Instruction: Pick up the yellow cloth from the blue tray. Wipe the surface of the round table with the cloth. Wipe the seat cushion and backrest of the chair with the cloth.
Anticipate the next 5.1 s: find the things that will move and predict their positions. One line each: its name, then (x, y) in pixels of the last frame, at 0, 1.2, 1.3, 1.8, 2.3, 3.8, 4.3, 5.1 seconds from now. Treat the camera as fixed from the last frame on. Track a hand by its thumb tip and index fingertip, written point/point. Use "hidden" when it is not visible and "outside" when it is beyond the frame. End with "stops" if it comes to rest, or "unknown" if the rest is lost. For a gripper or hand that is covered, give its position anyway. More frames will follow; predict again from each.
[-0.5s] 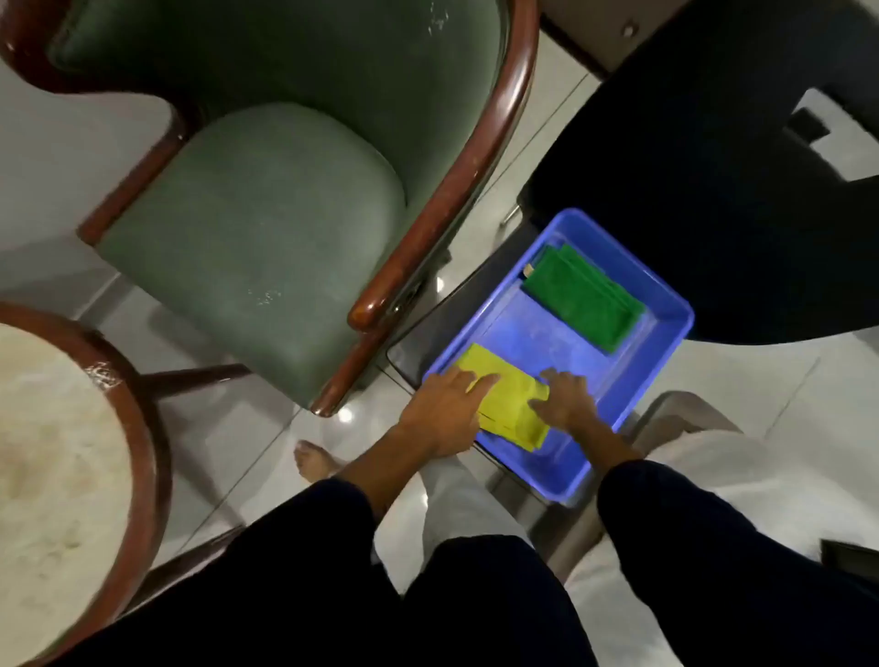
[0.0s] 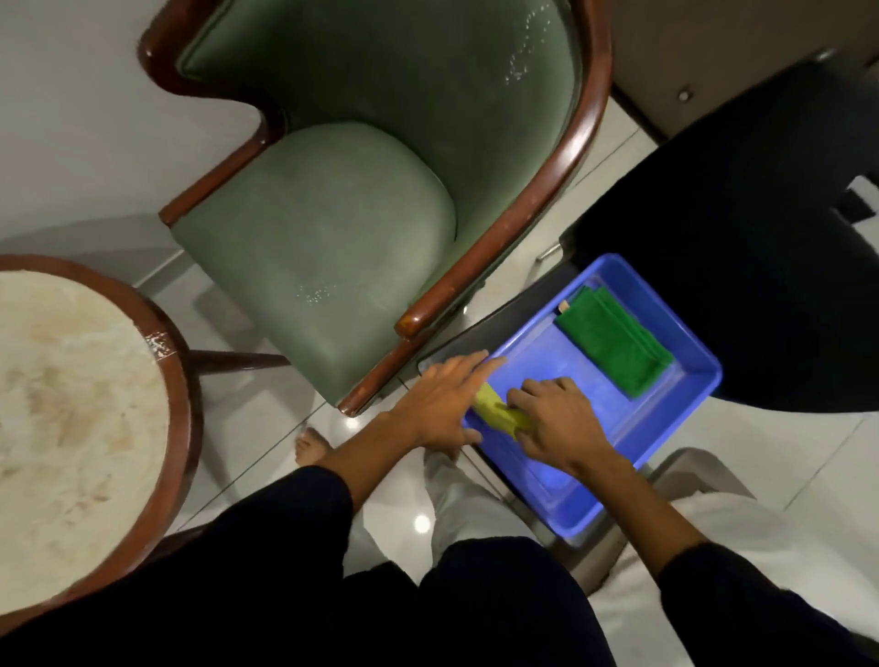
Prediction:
yellow cloth: (500, 411) (117, 322) (67, 293) (120, 314) (95, 396) (403, 230) (250, 289) (551, 88)
left hand: (480, 438)/(498, 367) (37, 406)/(4, 396) (31, 405)/outside (24, 408)/outside (23, 389)/(38, 384) (183, 294)/(169, 283) (177, 282)/(160, 275) (513, 110)/(522, 86)
right hand: (519, 429)/(514, 411) (56, 304)/(96, 269) (16, 286)/(44, 249) (75, 304)/(79, 269) (96, 417)/(74, 367) (379, 240)/(411, 231) (254, 325)/(258, 287) (580, 32)/outside

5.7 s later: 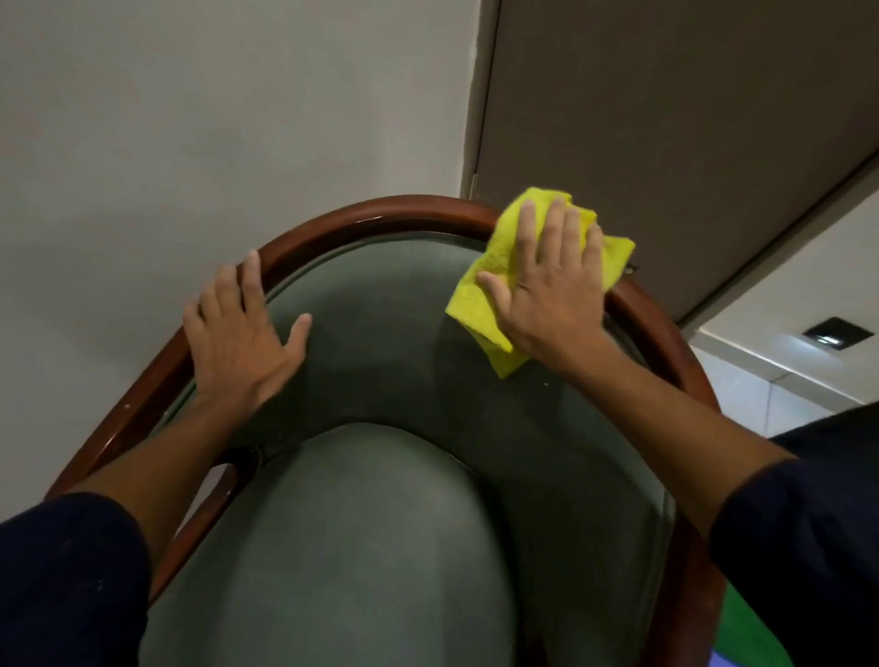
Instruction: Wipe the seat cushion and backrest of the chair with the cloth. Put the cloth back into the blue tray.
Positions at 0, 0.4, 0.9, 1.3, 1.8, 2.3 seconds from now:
yellow cloth: (533, 278) (403, 293) (590, 383) outside outside outside
left hand: (306, 312)/(244, 259) (318, 313)/(251, 261) (301, 327)/(240, 270) outside outside outside
right hand: (483, 274)/(533, 209) (387, 320)/(369, 271) (574, 397)/(581, 376) outside/(557, 654) outside outside

